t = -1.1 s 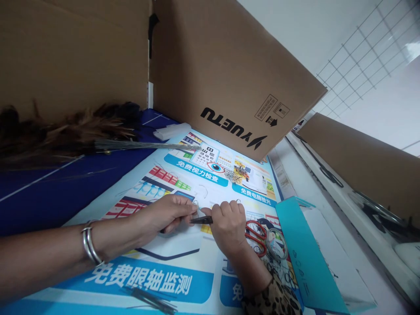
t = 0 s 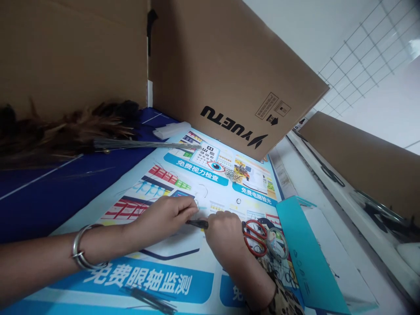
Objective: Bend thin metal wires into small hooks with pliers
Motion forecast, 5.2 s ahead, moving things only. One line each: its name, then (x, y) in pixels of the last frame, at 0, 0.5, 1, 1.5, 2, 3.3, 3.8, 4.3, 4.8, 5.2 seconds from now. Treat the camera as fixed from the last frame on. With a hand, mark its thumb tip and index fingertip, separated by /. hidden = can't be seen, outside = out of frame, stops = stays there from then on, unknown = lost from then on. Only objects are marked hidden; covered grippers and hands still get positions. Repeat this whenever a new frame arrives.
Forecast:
small dark pliers: (199, 224) (202, 230) (204, 220) (207, 221) (213, 214) (218, 221) (222, 220) (213, 229) stops
thin metal wire loop with small hooks: (195, 207) (194, 208) (195, 208) (195, 208) (195, 209) (193, 213) (198, 212) (194, 215) stops
left hand: (196, 209)/(191, 219) (195, 224)/(195, 231) unknown
right hand: (211, 223)/(211, 227) (209, 231)/(210, 233) (209, 222)/(209, 222) (198, 216)/(197, 218) (205, 211)/(203, 216) (197, 221)/(199, 224) (204, 220)/(205, 225) (194, 228)/(197, 235) stops

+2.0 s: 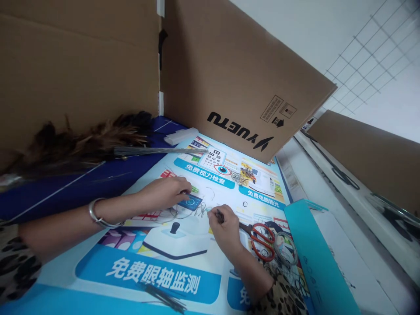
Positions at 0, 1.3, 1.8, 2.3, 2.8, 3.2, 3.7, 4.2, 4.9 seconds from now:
small dark pliers: (219, 216) (224, 223) (228, 222) (219, 231) (219, 231) (218, 232) (230, 219) (225, 222) (226, 223)
left hand: (188, 195)/(188, 196) (196, 193)/(190, 196) (199, 213)/(200, 206) (198, 217)/(200, 219) (197, 218)/(199, 221) (197, 220)/(194, 227) stops
right hand: (212, 213)/(210, 219) (204, 223)/(206, 226) (210, 222)/(212, 228) (201, 230)/(204, 236) (201, 230)/(203, 237) (199, 231)/(202, 237) (209, 220)/(211, 224) stops

